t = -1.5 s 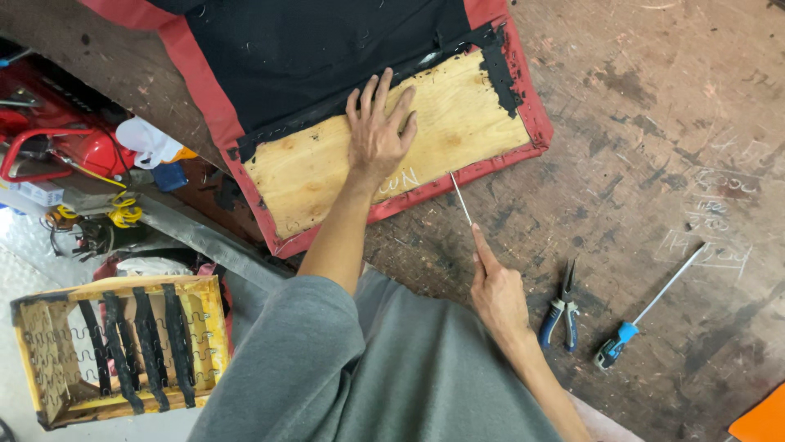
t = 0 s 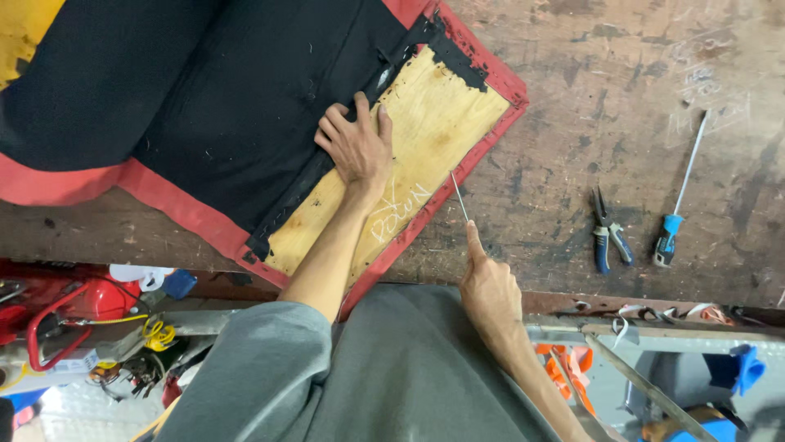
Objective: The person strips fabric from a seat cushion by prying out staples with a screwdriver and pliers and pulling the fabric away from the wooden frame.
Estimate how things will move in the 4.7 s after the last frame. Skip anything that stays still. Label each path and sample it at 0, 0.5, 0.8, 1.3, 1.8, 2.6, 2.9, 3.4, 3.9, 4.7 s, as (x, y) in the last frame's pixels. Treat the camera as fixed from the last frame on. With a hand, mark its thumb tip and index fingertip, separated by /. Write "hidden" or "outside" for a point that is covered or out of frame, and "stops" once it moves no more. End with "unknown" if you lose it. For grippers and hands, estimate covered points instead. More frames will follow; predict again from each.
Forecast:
thin metal-shaft screwdriver: (470, 221) (455, 218) (466, 231) (460, 229) (459, 231) (464, 213) (459, 226) (450, 225) (427, 265) (411, 260)
left hand: (382, 106)/(360, 93) (377, 108)/(357, 94) (373, 107)/(352, 95) (369, 105)/(348, 93) (367, 106)/(346, 95) (368, 105)/(346, 92) (365, 106)/(343, 94) (363, 107)/(340, 95) (334, 143)/(312, 130) (336, 149)/(315, 136)
right hand: (471, 263)/(474, 222) (453, 253)/(462, 224) (466, 265)/(472, 234) (459, 264)/(467, 229) (459, 265)/(466, 231) (467, 243)/(469, 215) (460, 252)/(464, 223) (448, 250)/(454, 224) (431, 293)/(433, 270) (408, 276)/(414, 261)

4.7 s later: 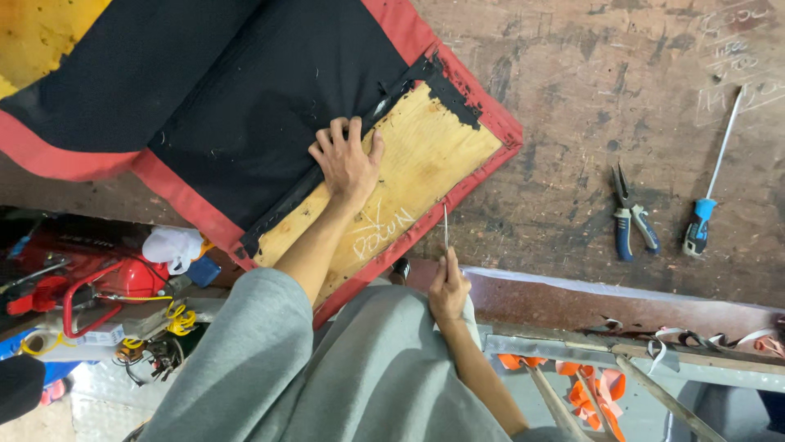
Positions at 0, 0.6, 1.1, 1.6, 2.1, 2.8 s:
thin metal-shaft screwdriver: (446, 244) (439, 243) (471, 236) (466, 229) (467, 222) (459, 218)
left hand: (378, 133)/(359, 122) (380, 132)/(362, 122) (383, 128)/(365, 117) (383, 127)/(369, 106) (385, 126)/(372, 106) (390, 120)/(375, 95)
right hand: (444, 260)/(449, 245) (433, 254)/(428, 261) (468, 268)/(475, 237) (468, 262)/(469, 225) (473, 259)/(471, 218) (459, 253)/(465, 219)

